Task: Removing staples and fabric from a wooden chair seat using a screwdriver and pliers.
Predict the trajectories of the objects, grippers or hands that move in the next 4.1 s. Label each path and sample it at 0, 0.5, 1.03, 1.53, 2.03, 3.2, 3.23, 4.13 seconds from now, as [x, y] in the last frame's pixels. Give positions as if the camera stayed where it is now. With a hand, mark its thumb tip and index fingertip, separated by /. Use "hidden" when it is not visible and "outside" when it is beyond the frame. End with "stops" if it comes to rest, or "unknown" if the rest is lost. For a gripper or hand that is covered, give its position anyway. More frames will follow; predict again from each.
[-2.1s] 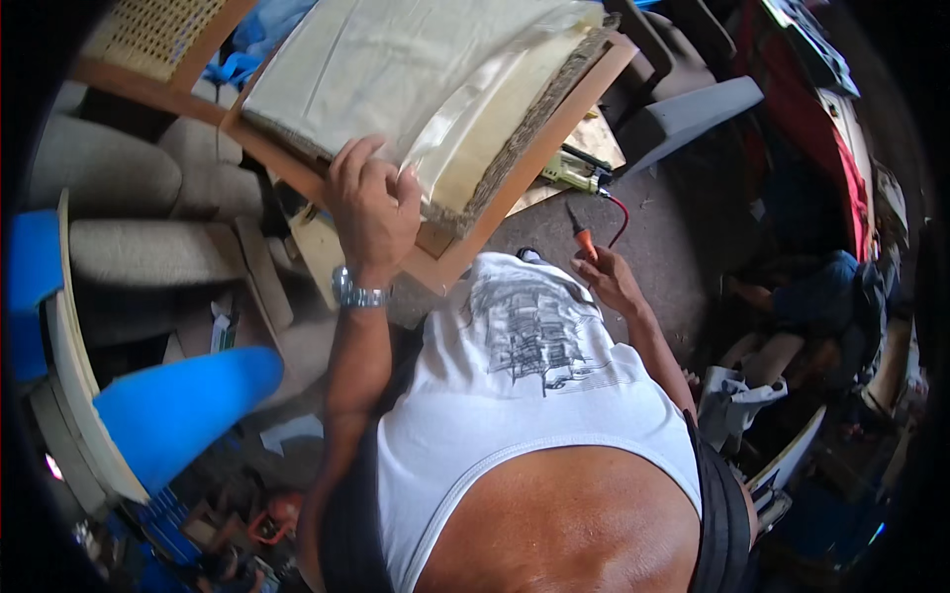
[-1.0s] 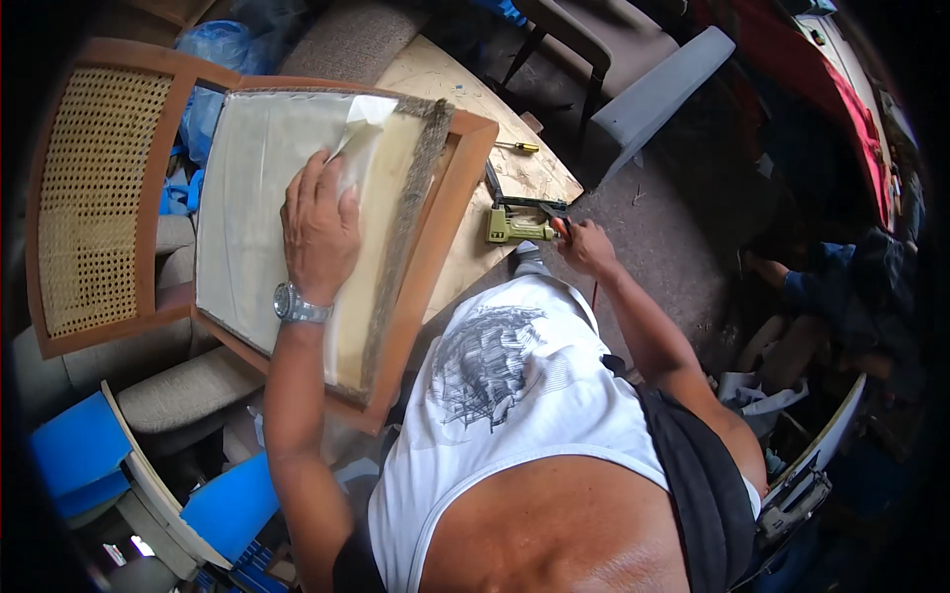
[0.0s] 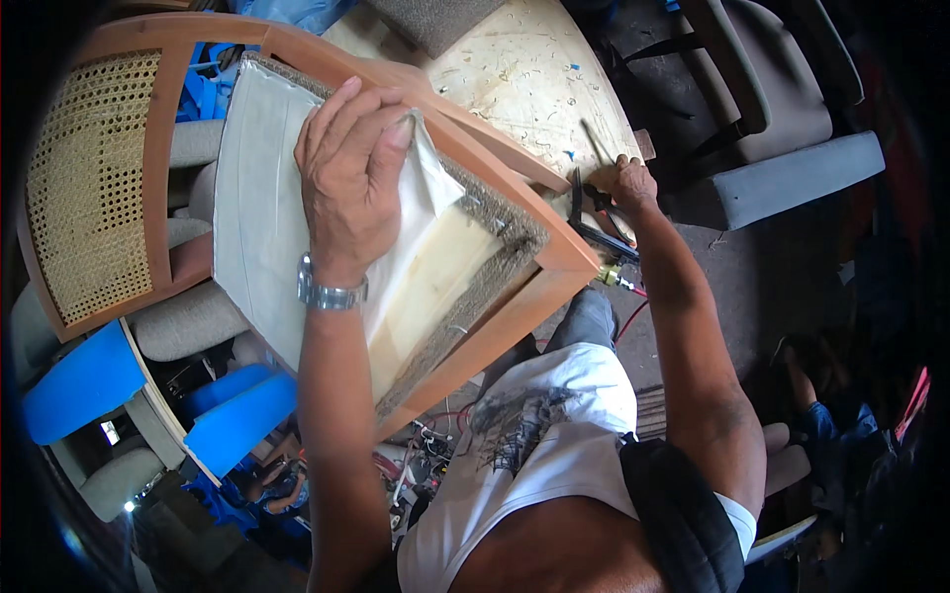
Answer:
flat screwdriver with yellow and black handle: [606, 157] [602, 148] [595, 127] [626, 143] [627, 255] [607, 260] [608, 261] [596, 250]
padded chair seat with white lining: [364, 237] [329, 300] [318, 306] [323, 315] [322, 314] [344, 248] [344, 247] [315, 359]
left hand: [404, 129]/[406, 108] [374, 176]/[377, 151] [347, 205]/[354, 170] [342, 223]/[346, 188] [347, 237]/[323, 199] [215, 97]/[210, 99] [216, 95]/[211, 96] [420, 351]/[395, 324]
right hand: [613, 174]/[620, 167] [568, 342]/[568, 264] [515, 370]/[525, 319] [533, 385]/[561, 354] [507, 502]/[507, 489] [477, 521]/[478, 495] [480, 521]/[481, 495] [517, 520]/[520, 497]

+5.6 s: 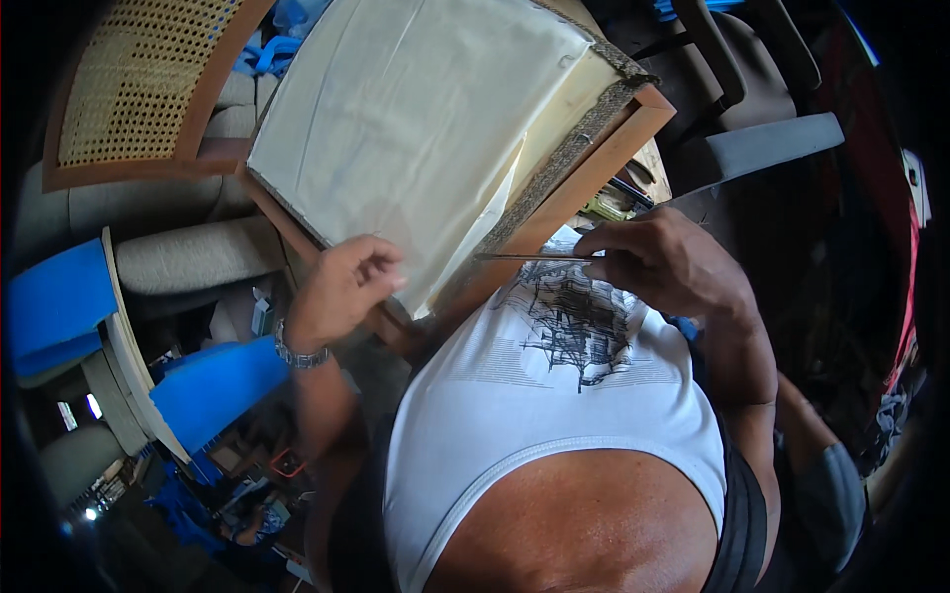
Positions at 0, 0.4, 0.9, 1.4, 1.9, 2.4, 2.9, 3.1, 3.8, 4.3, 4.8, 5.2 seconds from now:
flat screwdriver with yellow and black handle: [572, 258] [467, 224] [527, 243] [503, 261] [465, 226] [534, 239] [712, 165] [710, 165] [701, 166] [686, 124] [683, 165] [687, 186]
padded chair seat with white lining: [423, 141] [407, 152] [403, 154] [403, 154] [383, 165] [410, 158] [457, 143] [457, 143] [439, 138] [436, 125] [436, 136] [437, 134]
left hand: [396, 273]/[393, 254] [395, 274]/[386, 259] [420, 286]/[398, 268] [396, 278]/[392, 282] [368, 297]/[353, 285] [388, 288]/[388, 287] [287, 139]/[293, 114] [239, 51]/[265, 33] outside outside outside outside
right hand: [597, 266]/[587, 253] [491, 252]/[488, 226] [576, 261]/[560, 242] [542, 287]/[517, 259] [481, 241]/[472, 219] [555, 257]/[541, 229] [696, 225]/[703, 188] [661, 297]/[651, 273] [712, 215]/[710, 181] [713, 169]/[706, 143] [704, 214]/[699, 184] [693, 213]/[695, 187]

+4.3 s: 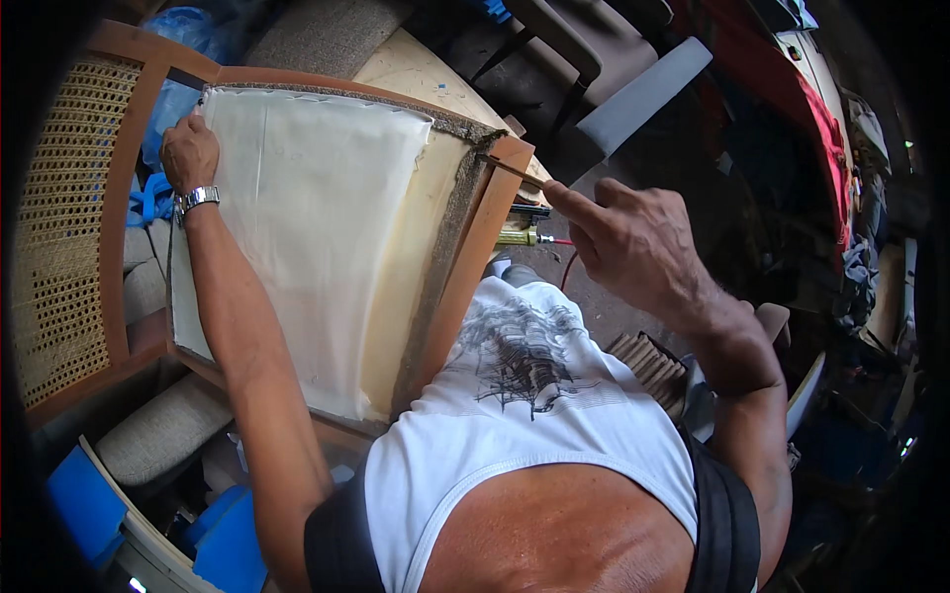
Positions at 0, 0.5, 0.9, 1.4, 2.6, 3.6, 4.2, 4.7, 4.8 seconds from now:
flat screwdriver with yellow and black handle: [534, 182] [549, 206] [558, 228] [541, 242] [538, 236] [536, 228] [535, 214] [527, 267] [521, 274]
padded chair seat with white lining: [319, 245] [323, 256] [323, 253] [327, 256] [326, 254] [327, 253] [339, 246] [330, 254] [327, 255]
right hand: [574, 216]/[560, 192] [585, 241]/[570, 218] [572, 251]/[567, 224] [576, 278]/[553, 246] [581, 279]/[557, 240] [574, 270]/[549, 239] [569, 238]/[552, 218] [561, 308]/[541, 275] [557, 315]/[536, 282]

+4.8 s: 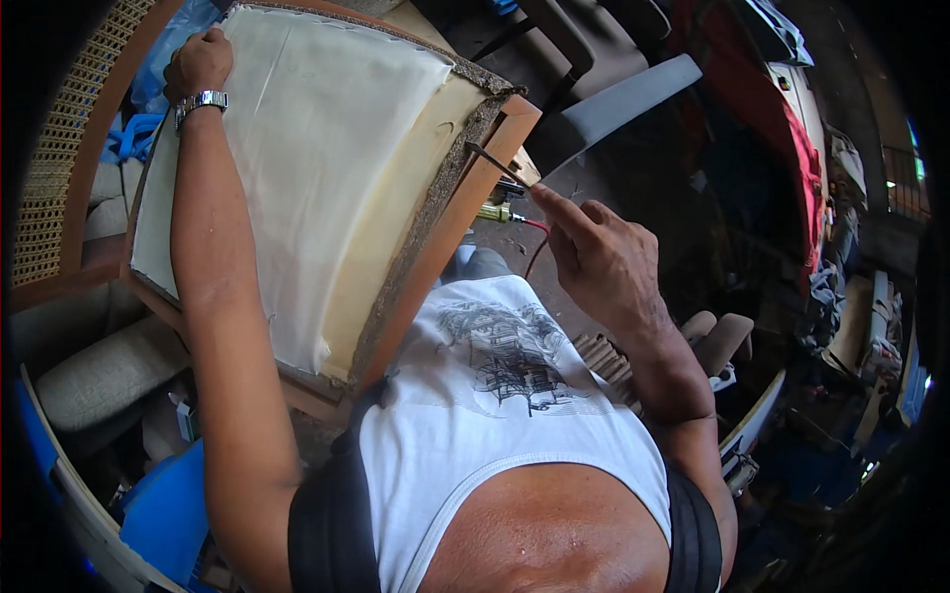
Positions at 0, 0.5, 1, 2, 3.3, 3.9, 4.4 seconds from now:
flat screwdriver with yellow and black handle: [521, 181] [507, 173] [508, 172] [497, 209] [491, 230] [477, 232] [487, 235]
right hand: [554, 230]/[537, 189] [534, 219]/[512, 183] [531, 219]/[513, 182] [531, 251]/[513, 215] [531, 273]/[510, 238] [512, 281]/[494, 244] [520, 272]/[502, 246]

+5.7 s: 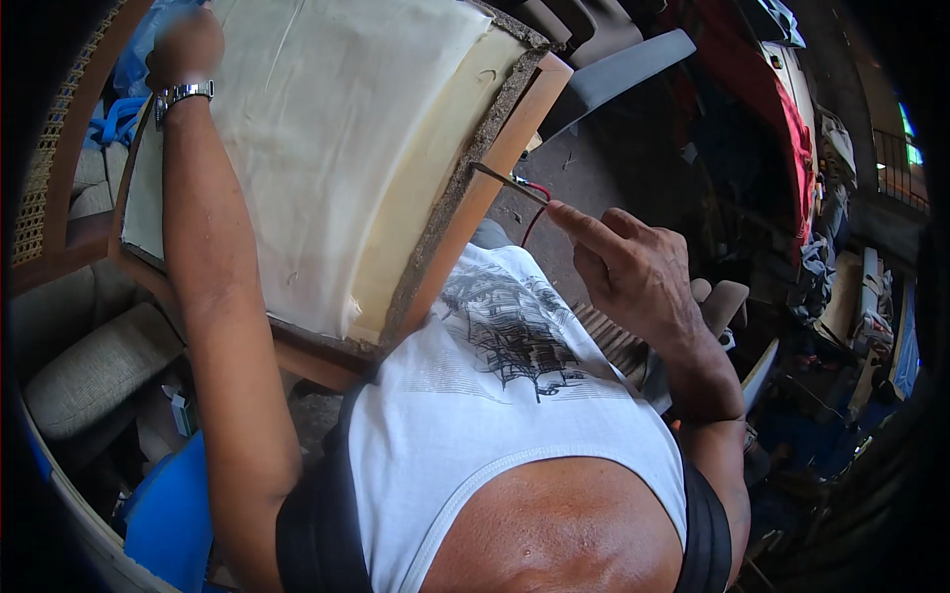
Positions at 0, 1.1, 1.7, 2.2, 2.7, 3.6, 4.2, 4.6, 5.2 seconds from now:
flat screwdriver with yellow and black handle: [536, 199] [527, 191] [558, 176] [486, 139] [462, 138] [470, 150] [454, 196] [431, 182] [441, 188]
padded chair seat with white lining: [319, 151] [328, 145] [308, 101] [299, 83] [304, 96] [304, 107] [303, 96] [295, 104] [299, 110]
left hand: [194, 16]/[165, 16] [210, 4]/[203, 13] outside outside outside outside outside stops
right hand: [585, 243]/[555, 208] [548, 223]/[540, 197] [592, 222]/[578, 187] [528, 190]/[508, 143] [508, 198]/[486, 143] [493, 185]/[480, 153] [484, 251]/[468, 210] [466, 241]/[451, 194] [468, 230]/[449, 192]

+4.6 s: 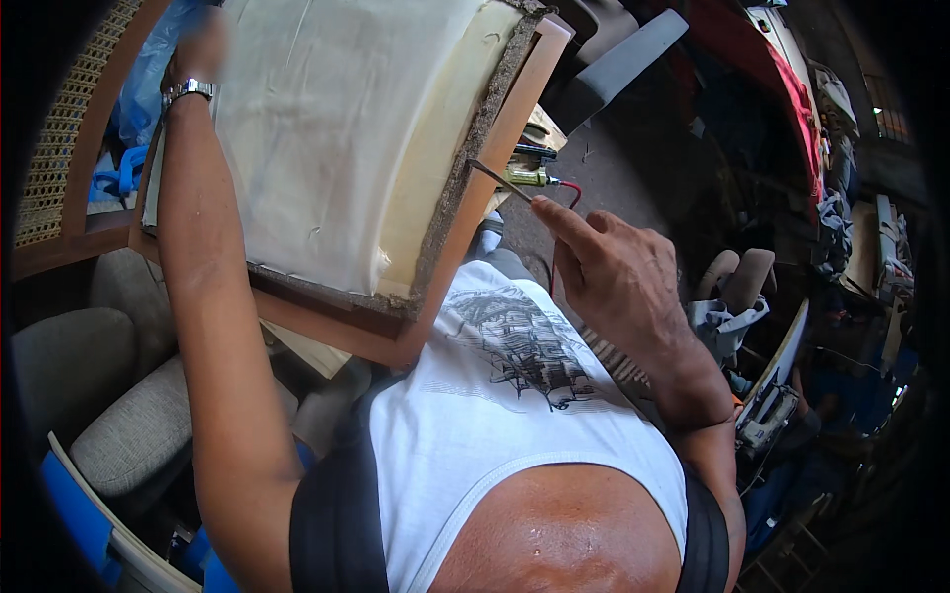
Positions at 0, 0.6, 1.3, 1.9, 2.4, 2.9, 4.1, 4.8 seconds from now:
flat screwdriver with yellow and black handle: [522, 194] [514, 197] [518, 218] [508, 216] [503, 210] [509, 244] [509, 254] [491, 249]
left hand: [215, 11]/[197, 40] [214, 14]/[200, 40] [211, 15]/[194, 38] [204, 22]/[190, 44] [207, 19]/[195, 39] [205, 19]/[192, 38] [204, 30]/[188, 51] [195, 37]/[181, 63]
right hand: [562, 241]/[542, 202] [543, 231]/[525, 200] [558, 260]/[534, 227] [548, 269]/[524, 223] [523, 237]/[510, 218] [543, 284]/[526, 250] [545, 290]/[524, 258] [534, 302]/[509, 259]

